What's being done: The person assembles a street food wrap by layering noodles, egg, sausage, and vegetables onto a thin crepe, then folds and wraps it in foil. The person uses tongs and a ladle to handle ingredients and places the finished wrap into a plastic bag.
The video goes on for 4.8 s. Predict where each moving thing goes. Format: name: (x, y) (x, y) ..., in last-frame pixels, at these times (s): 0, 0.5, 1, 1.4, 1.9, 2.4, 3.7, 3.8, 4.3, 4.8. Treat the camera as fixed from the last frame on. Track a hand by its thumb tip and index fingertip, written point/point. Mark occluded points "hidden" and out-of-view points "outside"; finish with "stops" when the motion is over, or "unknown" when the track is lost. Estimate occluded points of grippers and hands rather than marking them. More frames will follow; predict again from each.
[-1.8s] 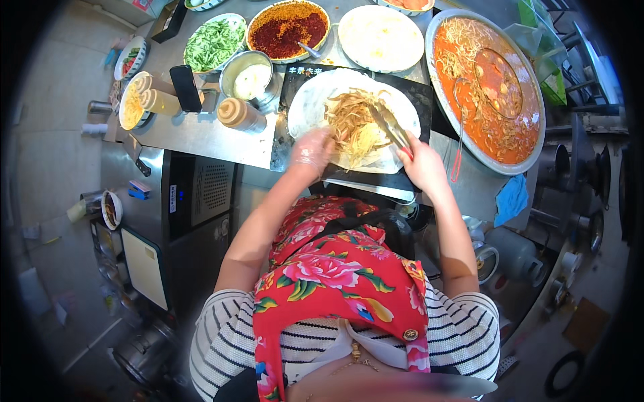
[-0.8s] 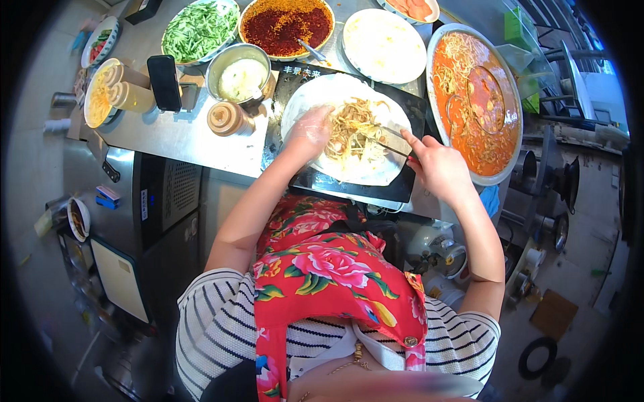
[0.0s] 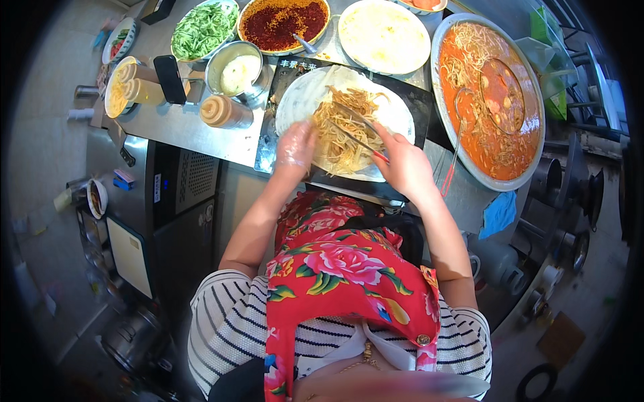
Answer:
metal tongs with red handles: (360, 132) (373, 141) (366, 176) (389, 157) (395, 58) stops
thin white crepe wrap: (345, 123) (345, 123) (345, 123) (345, 123) (345, 127) (344, 119) (342, 112) (338, 112) (328, 100) (318, 91)
left hand: (316, 134)/(314, 123) (342, 107)/(348, 100) (306, 122)/(308, 110) (318, 155)/(318, 142) (327, 180)/(328, 178) (318, 158)/(317, 152) (342, 150)/(341, 140) (340, 150)/(341, 139) (323, 127)/(311, 110) (316, 102)/(295, 84)
right hand: (380, 161)/(381, 130) (385, 178)/(397, 146) (385, 193)/(379, 168) (408, 181)/(405, 154) (403, 84)/(414, 69) (348, 160)/(352, 155) (322, 117)/(326, 115) (337, 107)/(324, 102) (337, 118)/(309, 96) (328, 99)/(308, 75)

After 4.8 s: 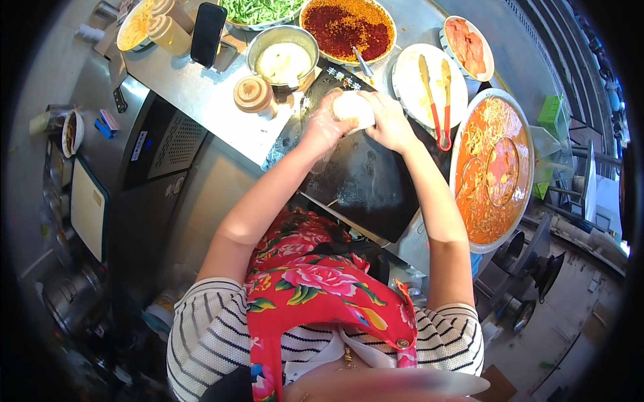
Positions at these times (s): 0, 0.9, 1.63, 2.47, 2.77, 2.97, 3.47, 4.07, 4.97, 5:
thin white crepe wrap: (353, 110) (359, 153) stops
clear plastic bag: hidden hidden hidden (370, 284) (384, 302) (402, 295) (393, 283) (338, 249) (370, 215) (376, 205)
left hand: (358, 124)/(340, 96) (360, 189)/(367, 196) (348, 227)/(350, 229) (367, 285)/(372, 277) (393, 293)/(392, 290) (398, 291)/(396, 284) (376, 291)/(368, 281) (295, 211)/(314, 204) (321, 230)/(323, 229) (322, 217)/(323, 214)
right hand: (370, 125)/(362, 95) (323, 237)/(336, 226) (366, 255)/(366, 245) (384, 282)/(378, 280) (397, 307)/(400, 288) (418, 307)/(416, 289) (393, 273)/(395, 261) (391, 254)/(391, 246) (415, 230)/(416, 228) (409, 222)/(412, 219)

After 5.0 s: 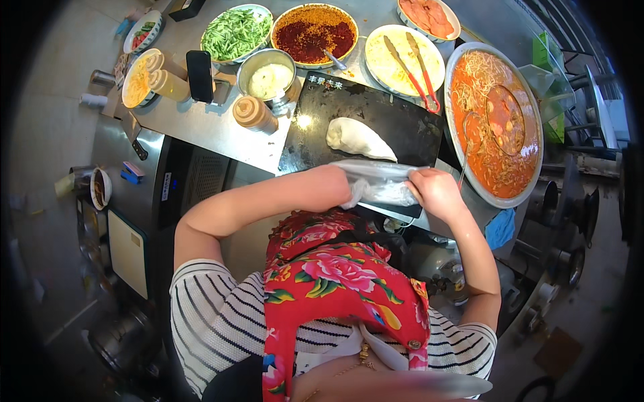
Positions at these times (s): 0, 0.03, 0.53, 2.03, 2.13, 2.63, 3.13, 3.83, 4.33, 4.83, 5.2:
thin white crepe wrap: (359, 139) (359, 139) (354, 132) (138, 287) (138, 290) (123, 271) (126, 264) stops
clear plastic bag: (378, 184) (383, 176) (373, 141) (134, 279) (128, 289) (118, 284) (122, 265) (122, 279) (125, 273) stops
left hand: (338, 208)/(341, 208) (338, 198)/(338, 196) (336, 152)/(340, 134) (127, 306)/(128, 290) (126, 308)/(125, 291) (121, 288)/(113, 275) (121, 273)/(122, 265) (109, 280)/(109, 278) (117, 278)/(119, 276) (121, 272)/(122, 271) (106, 307)/(107, 307)
right hand: (423, 187)/(425, 187) (418, 183)/(420, 181) (361, 153)/(364, 117) (161, 288)/(163, 282) (130, 252)/(133, 244) (103, 292)/(101, 287) (116, 267)/(120, 265) (116, 277)/(117, 276) (118, 272)/(117, 271) (115, 273)/(115, 273) (112, 274)/(108, 272)

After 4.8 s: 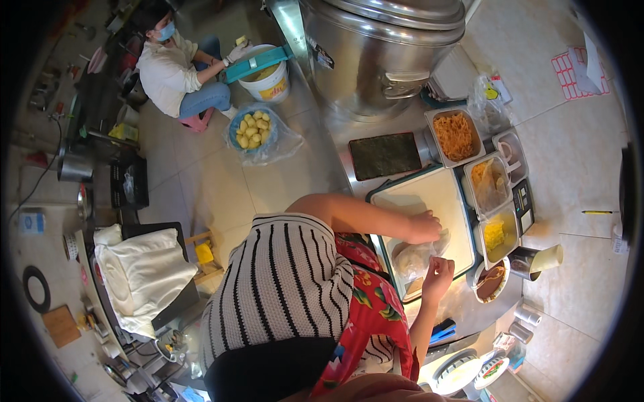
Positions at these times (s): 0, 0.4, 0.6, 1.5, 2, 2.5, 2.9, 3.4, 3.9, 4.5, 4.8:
thin white crepe wrap: (416, 258) (416, 258) (416, 258) (416, 258) (416, 258) (416, 258) (416, 258) (416, 258) (416, 258) (416, 258) (416, 280)
clear plastic bag: (418, 256) (417, 250) (417, 250) (417, 250) (417, 250) (417, 250) (417, 250) (417, 250) (417, 250) (417, 250) (417, 274)
silver foil pouch: hidden hidden hidden hidden (481, 18) (482, 246) (465, 272) (428, 224) (433, 223) (444, 224) (446, 258)
left hand: (427, 242)/(427, 240) (449, 135)/(447, 135) (447, 93)/(448, 88) (455, 87)/(452, 86) (482, 37)/(483, 36) (473, 294)/(468, 295) (457, 296)/(477, 289) (414, 284)/(439, 267) (428, 275)/(453, 259) (444, 223)/(461, 209) (438, 262)/(457, 250)
right hand: (433, 261)/(434, 260) (437, 268)/(447, 260) (431, 265)/(437, 257) (421, 269)/(424, 264) (421, 258)/(426, 250) (478, 284)/(504, 284) (458, 290)/(482, 288) (447, 294)/(453, 277) (445, 286)/(470, 275) (428, 263)/(429, 260) (433, 269)/(428, 256)

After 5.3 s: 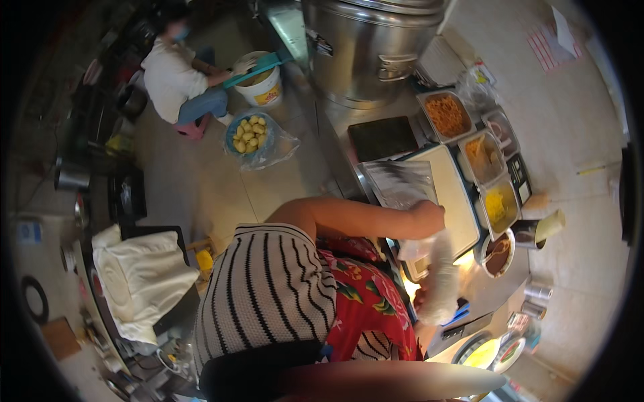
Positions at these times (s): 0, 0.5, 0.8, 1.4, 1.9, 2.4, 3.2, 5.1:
silver foil pouch: (404, 199) (436, 222) (437, 231) (434, 235) (423, 218) (416, 228) (432, 211) (418, 184)
white adhesive backing strip: hidden hidden hidden hidden (448, 260) (453, 272) (482, 288) (482, 288)
left hand: (428, 227)/(429, 223) (443, 261)/(445, 257) (449, 264)/(447, 261) (417, 241)/(432, 238) (411, 229)/(424, 226) (399, 222)/(408, 222) (413, 187)/(417, 179) (430, 179)/(460, 172)
right hand: (453, 257)/(437, 262) (436, 253)/(428, 243) (432, 247)/(426, 240) (413, 270)/(420, 268) (466, 276)/(463, 274) (482, 281)/(489, 273) (444, 238)/(438, 250) unknown

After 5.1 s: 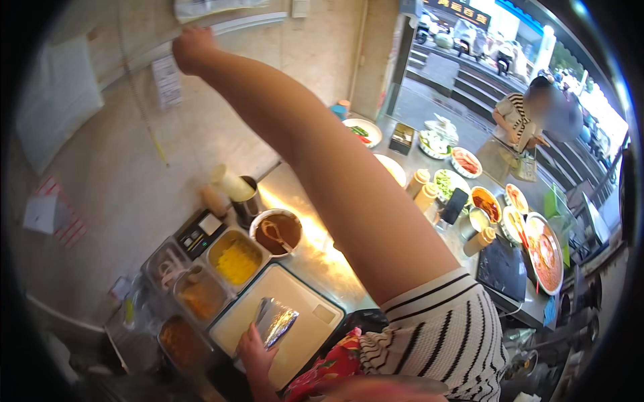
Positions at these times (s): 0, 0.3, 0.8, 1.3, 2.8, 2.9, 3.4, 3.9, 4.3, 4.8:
silver foil pouch: (275, 323) (279, 326) (278, 328) (256, 341) (283, 335) (283, 335) (283, 335) (283, 335) (283, 335) (259, 311)
plastic carrier bag with yellow logo: hidden hidden outside (233, 293) (373, 328) (365, 329) (353, 362) (325, 387) (279, 391) (317, 358)
left hand: (279, 351)/(255, 326) (278, 347)/(254, 323) (274, 349)/(252, 327) (261, 312)/(255, 298) (347, 354)/(345, 357) (344, 361)/(342, 364) (336, 369)/(320, 367) outside outside (295, 379)/(276, 368)
right hand: (188, 53)/(188, 53) (185, 25)/(184, 18) (201, 34)/(198, 18) (270, 325)/(253, 295) (360, 306)/(344, 291) (360, 305)/(343, 291) (352, 345)/(334, 341) (347, 330)/(329, 337) (305, 350)/(280, 351) (296, 365)/(269, 350)

